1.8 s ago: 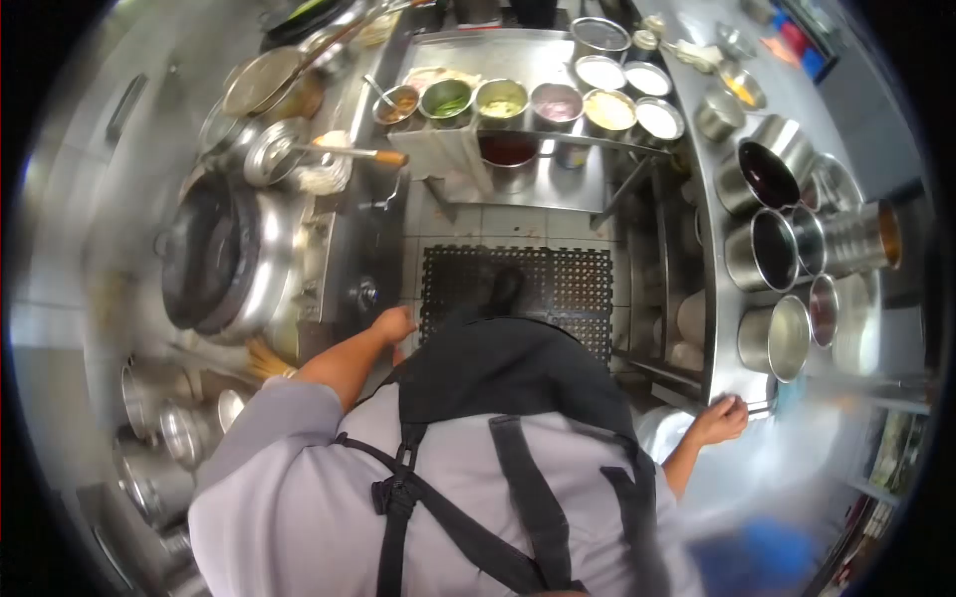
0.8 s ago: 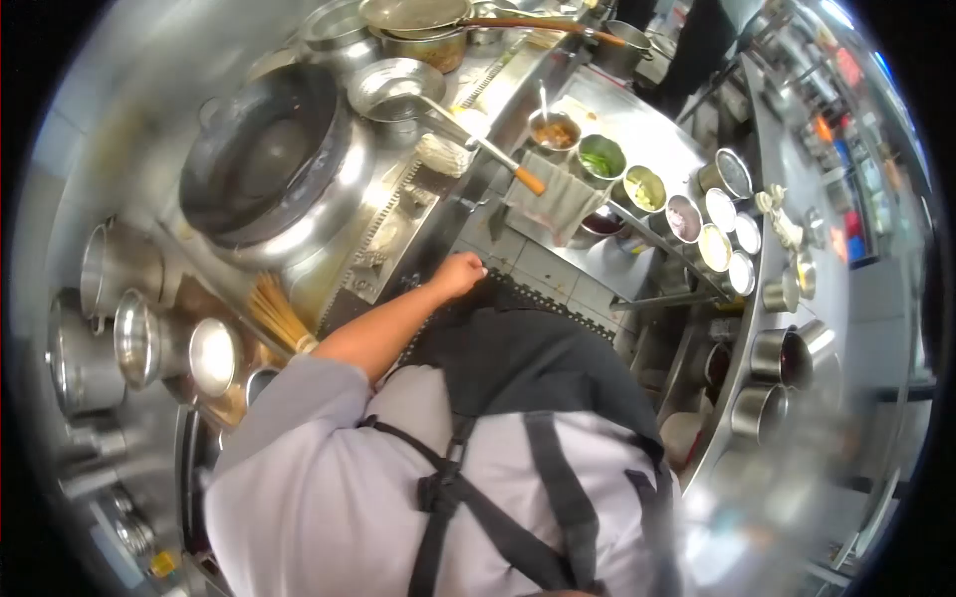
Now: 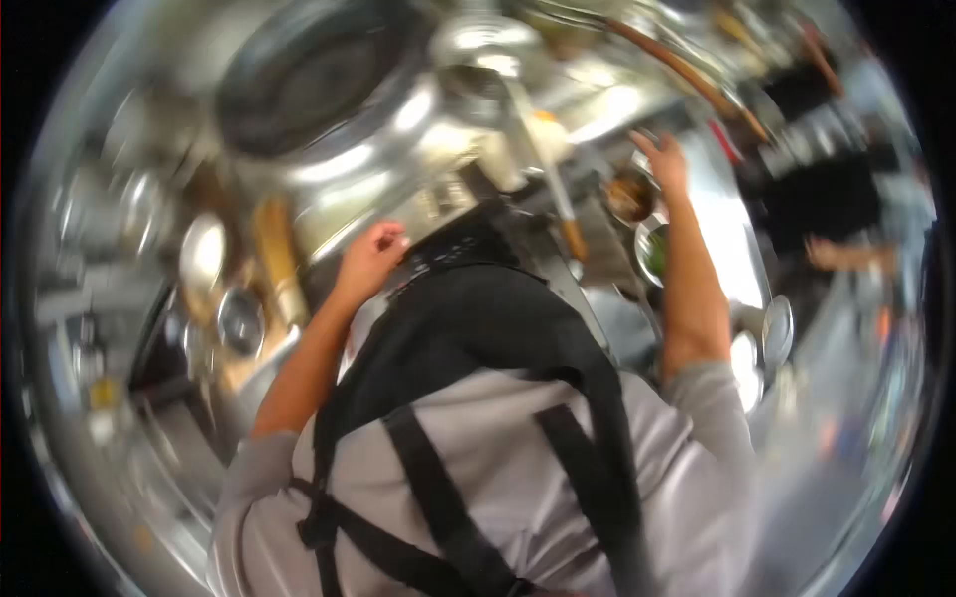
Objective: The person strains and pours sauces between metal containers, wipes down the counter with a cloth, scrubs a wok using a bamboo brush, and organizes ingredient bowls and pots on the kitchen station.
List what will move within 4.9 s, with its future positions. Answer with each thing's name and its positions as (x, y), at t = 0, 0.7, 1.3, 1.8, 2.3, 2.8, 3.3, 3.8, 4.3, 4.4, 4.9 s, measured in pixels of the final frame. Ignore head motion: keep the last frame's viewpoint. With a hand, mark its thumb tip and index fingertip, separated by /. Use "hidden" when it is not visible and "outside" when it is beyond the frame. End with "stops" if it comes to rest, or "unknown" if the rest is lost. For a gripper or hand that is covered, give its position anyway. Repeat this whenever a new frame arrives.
bamboo wok brush: (278, 261) (269, 254) (249, 278) (197, 207) (299, 73) (309, 83) (295, 88) (258, 74) (269, 82) (289, 69) (281, 62)
long metal spoon: hidden (663, 151) (379, 39) (337, 65) hidden hidden hidden hidden (331, 65) (333, 64) (340, 60)
left hand: (403, 243)/(402, 234) (295, 302)/(280, 292) (256, 316)/(244, 311) (224, 265)/(199, 251) (277, 104)/(278, 99) (283, 114)/(285, 109) (273, 111)/(274, 105) (256, 103)/(257, 99) (273, 110)/(275, 108) (286, 105)/(288, 101) (286, 92)/(287, 89)
right hand: (634, 142)/(652, 139) (711, 177)/(702, 173) (423, 35)/(414, 29) (354, 56)/(353, 56) (362, 63)/(365, 62) (357, 72)/(360, 70) (358, 61)/(360, 62) (357, 59)/(352, 56) (363, 49)/(362, 52) stops

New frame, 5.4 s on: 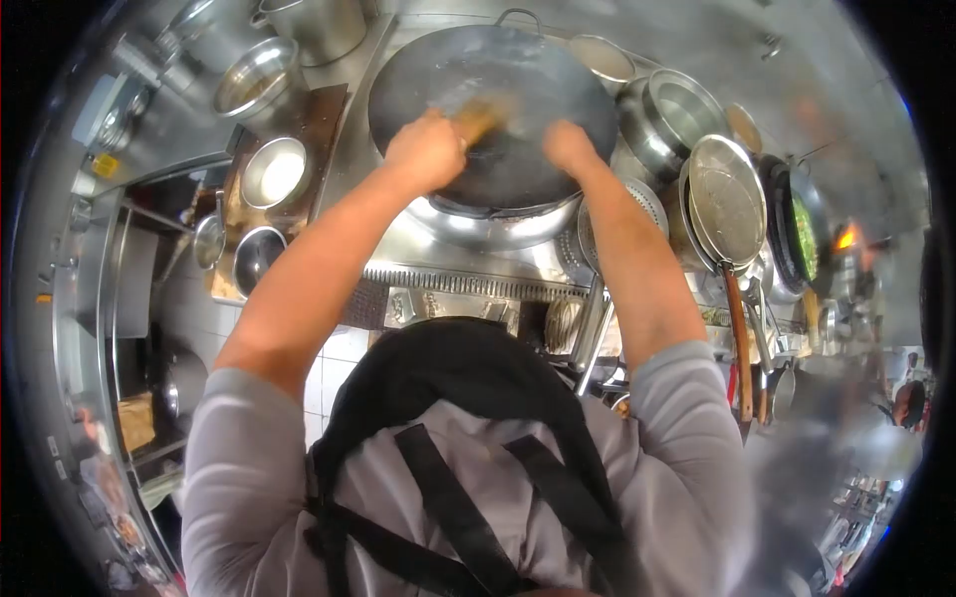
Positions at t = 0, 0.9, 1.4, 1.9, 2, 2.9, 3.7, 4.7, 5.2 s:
bamboo wok brush: (474, 122) (307, 234) (322, 302) hidden hidden hidden hidden hidden hidden
long metal spoon: (529, 154) (548, 206) (499, 502) outside outside outside outside outside outside
left hand: (457, 158)/(457, 146) (301, 294)/(297, 272) (396, 360)/(413, 332) outside outside outside outside outside outside
right hand: (545, 140)/(550, 144) (570, 244)/(572, 242) (486, 527)/(490, 527) outside outside outside outside outside outside

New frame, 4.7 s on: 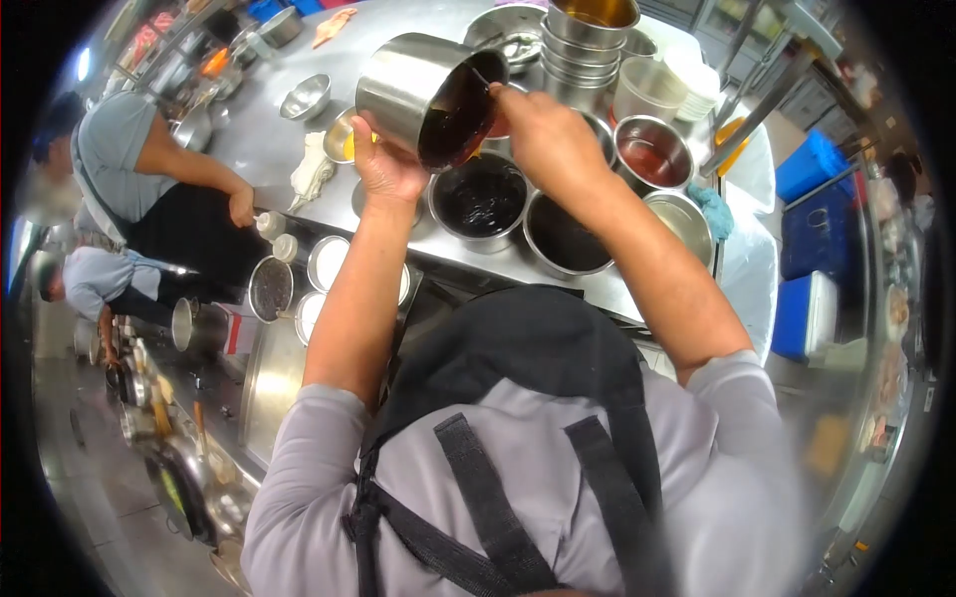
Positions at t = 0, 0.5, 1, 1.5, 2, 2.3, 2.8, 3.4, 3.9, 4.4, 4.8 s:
long metal spoon: (481, 79) (475, 120) (439, 101) (467, 84) (468, 97) (479, 85) (486, 83) (491, 102) (506, 117) (509, 138) (502, 162)
left hand: (350, 118)/(393, 85) (349, 117)/(397, 77) (353, 109)/(419, 81) (347, 109)/(408, 82) (349, 107)/(404, 80) (347, 108)/(400, 79) (346, 106)/(397, 78) (343, 110)/(395, 72) (351, 119)/(402, 79) (354, 128)/(398, 90) (353, 129)/(393, 90)
right hand: (514, 128)/(493, 104) (514, 130)/(496, 116) (498, 135)/(470, 111) (513, 119)/(487, 100) (521, 122)/(495, 103) (523, 122)/(502, 102) (528, 114)/(506, 98) (527, 128)/(515, 120) (531, 139)/(519, 129) (558, 169)/(544, 147) (554, 184)/(539, 164)

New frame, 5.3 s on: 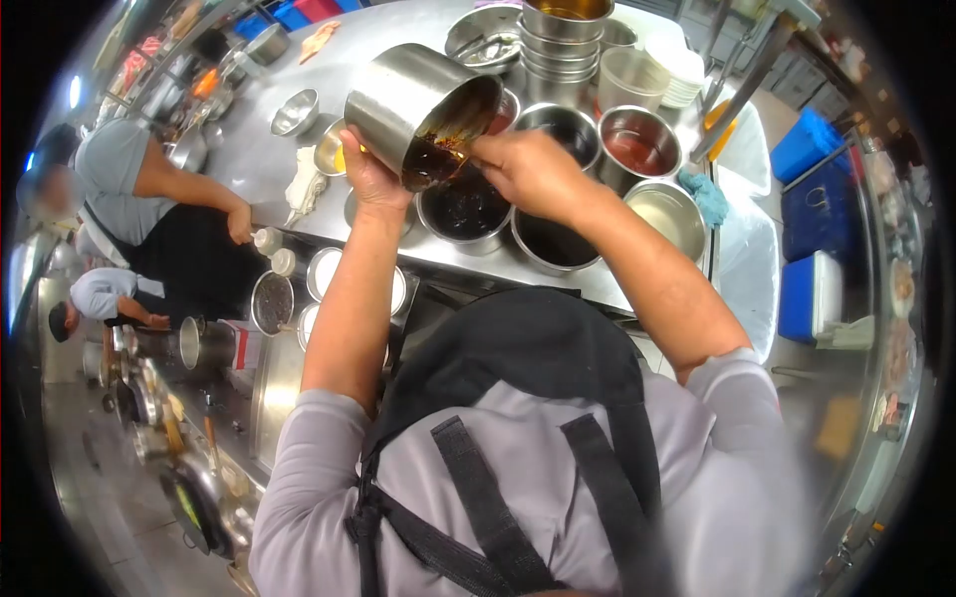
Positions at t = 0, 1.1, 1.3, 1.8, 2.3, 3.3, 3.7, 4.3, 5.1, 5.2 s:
long metal spoon: (457, 148) (470, 163) (477, 159) (492, 125) (484, 128) (465, 136) (487, 148) (490, 167) (499, 179) (497, 171)
steel sauce pot: (423, 115) (415, 122) (417, 121) (417, 120) (421, 116) (434, 113) (428, 112) (408, 120) (384, 119) (375, 121)
left hand: (337, 134)/(375, 93) (329, 136)/(376, 96) (331, 138)/(376, 97) (334, 136)/(373, 98) (335, 129)/(375, 94) (346, 117)/(392, 90) (341, 121)/(386, 95) (331, 134)/(371, 103) (307, 145)/(347, 105) (298, 147)/(337, 106)
right hand: (499, 157)/(486, 142) (517, 192)/(490, 175) (523, 181)/(499, 165) (522, 149)/(512, 138) (469, 156)/(454, 136) (510, 151)/(480, 129) (527, 157)/(513, 145) (534, 172)/(523, 164) (538, 184)/(534, 181) (537, 181)/(533, 172)

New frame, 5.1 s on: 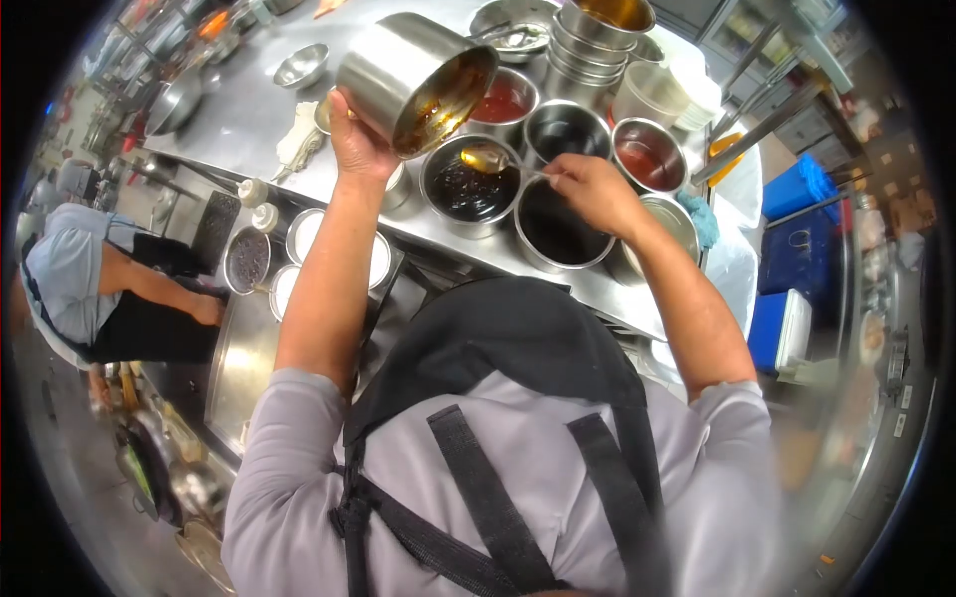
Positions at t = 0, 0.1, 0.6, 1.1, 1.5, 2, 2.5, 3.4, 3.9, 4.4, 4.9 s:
long metal spoon: (515, 167) (516, 159) (513, 171) (585, 148) (722, 202) (727, 179) (483, 232) outside outside outside outside
steel sauce pot: (415, 84) (406, 83) (358, 69) (459, 13) outside (648, 9) hidden hidden hidden hidden hidden
left hand: (326, 95)/(372, 63) (316, 95)/(362, 61) (286, 110)/(336, 62) (380, 40)/(437, 18) outside (597, 52)/(587, 49) (417, 410)/(410, 403) outside outside outside outside
right hand: (554, 180)/(549, 176) (556, 177)/(552, 167) (556, 190)/(549, 182) (616, 186)/(607, 181) (735, 255)/(727, 244) (741, 220)/(731, 208) (546, 268)/(523, 253) outside outside outside outside

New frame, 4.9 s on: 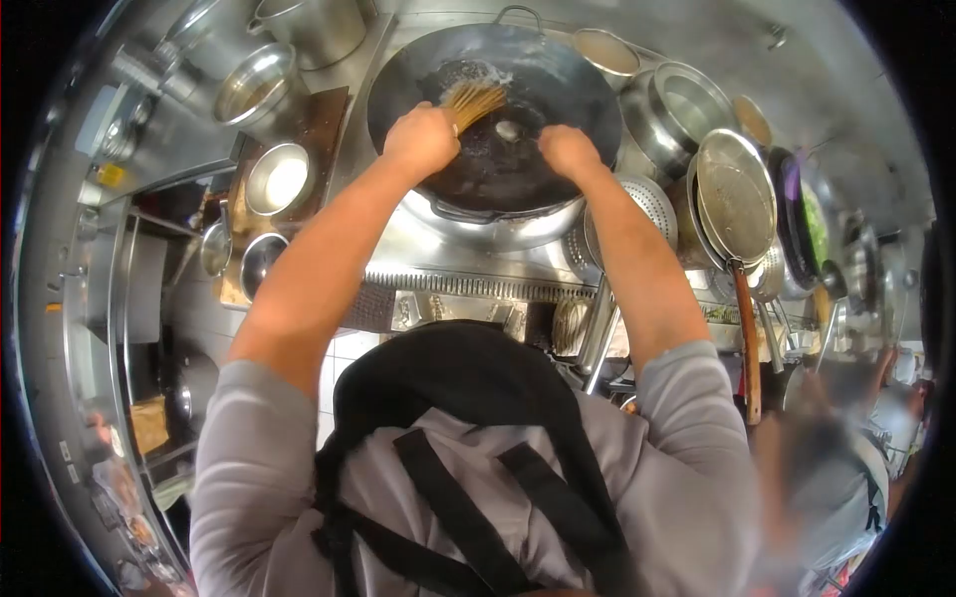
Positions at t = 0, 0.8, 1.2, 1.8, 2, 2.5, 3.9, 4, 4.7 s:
bamboo wok brush: (469, 107) (471, 126) (491, 126) (372, 145) (329, 248) (348, 250) stops
long metal spoon: (524, 136) (524, 133) (532, 137) (569, 127) (601, 180) (518, 322) (518, 260) (521, 261) (567, 248)
steel ladle with wooden handle tip: (608, 340) (608, 340) (608, 340) (608, 340) (608, 340) (608, 340) (768, 107) (752, 111) (707, 159)
left hand: (460, 145)/(457, 133) (443, 150)/(445, 146) (446, 156)/(449, 150) (338, 238)/(329, 217) (323, 315)/(312, 298) (502, 299)/(508, 296) (508, 286)/(510, 282) (510, 286)/(513, 282) (558, 260)/(560, 256)
right hand: (545, 143)/(546, 144) (553, 152)/(545, 143) (546, 158)/(548, 153) (595, 159)/(595, 158) (637, 212)/(634, 209) (545, 330)/(552, 308) (745, 125)/(744, 126) (737, 126)/(739, 127) (743, 189)/(743, 197)

